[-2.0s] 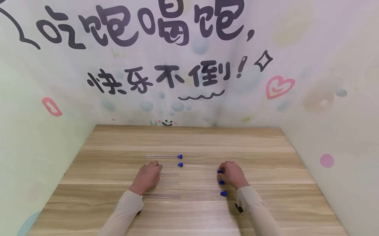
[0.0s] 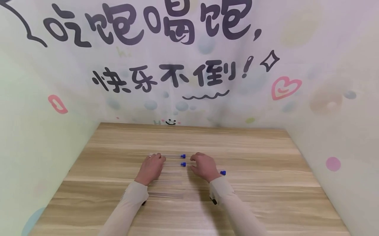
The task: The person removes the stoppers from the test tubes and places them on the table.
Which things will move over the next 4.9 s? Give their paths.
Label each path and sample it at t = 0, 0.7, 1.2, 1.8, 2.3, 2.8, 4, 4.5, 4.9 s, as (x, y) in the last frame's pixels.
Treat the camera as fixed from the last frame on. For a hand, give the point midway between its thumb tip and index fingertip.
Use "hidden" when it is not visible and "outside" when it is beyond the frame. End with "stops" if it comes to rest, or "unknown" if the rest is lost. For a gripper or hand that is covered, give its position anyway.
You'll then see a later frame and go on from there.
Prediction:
blue stopper: (184, 165) (184, 165) (183, 165) (183, 166) (185, 166) (188, 165) (195, 168) (196, 165) (201, 161)
clear test tube: (166, 164) (164, 165) (164, 164) (164, 165) (167, 165) (169, 164) (176, 166) (175, 164) (171, 163)
left hand: (162, 163) (160, 163) (160, 164) (158, 165) (160, 164) (163, 163) (170, 164) (169, 164) (167, 163)
right hand: (190, 163) (183, 166) (184, 166) (185, 166) (185, 166) (188, 166) (195, 168) (196, 165) (200, 162)

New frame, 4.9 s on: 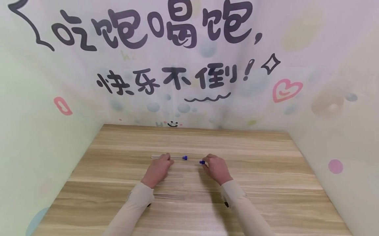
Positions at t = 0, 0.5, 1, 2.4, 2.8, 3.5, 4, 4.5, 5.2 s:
blue stopper: (203, 162) (220, 163) (225, 166) hidden hidden hidden (225, 167) stops
clear test tube: (173, 164) (166, 165) stops
blue stopper: (185, 158) (185, 158) (185, 158) (185, 158) (185, 158) (185, 158) (185, 158) (185, 159) (196, 157)
clear test tube: (168, 157) (168, 157) (168, 157) (168, 157) (168, 157) (168, 157) (168, 157) (169, 158) (179, 156)
left hand: (169, 164) (161, 165) (160, 166) (162, 159) (164, 153) (165, 155) (164, 156) (165, 157) (174, 154)
right hand: (202, 163) (218, 165) (225, 168) (215, 157) (209, 156) (202, 159) (200, 159) stops

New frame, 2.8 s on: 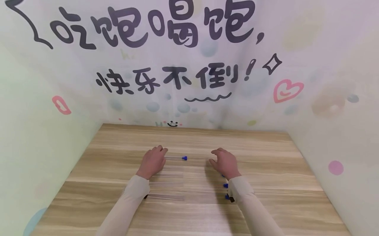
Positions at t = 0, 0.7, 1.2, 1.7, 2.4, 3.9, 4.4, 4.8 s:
blue stopper: (185, 158) (185, 158) (185, 158) (185, 159) (196, 158) (202, 159) (203, 157) (204, 154)
clear test tube: (167, 158) (167, 158) (168, 157) (168, 158) (179, 157) (185, 158) stops
left hand: (164, 154) (165, 155) (164, 156) (165, 157) (174, 155) (180, 155) stops
right hand: (210, 157) (202, 159) (200, 159) (198, 160) (198, 158) (202, 159) (203, 158) (203, 155)

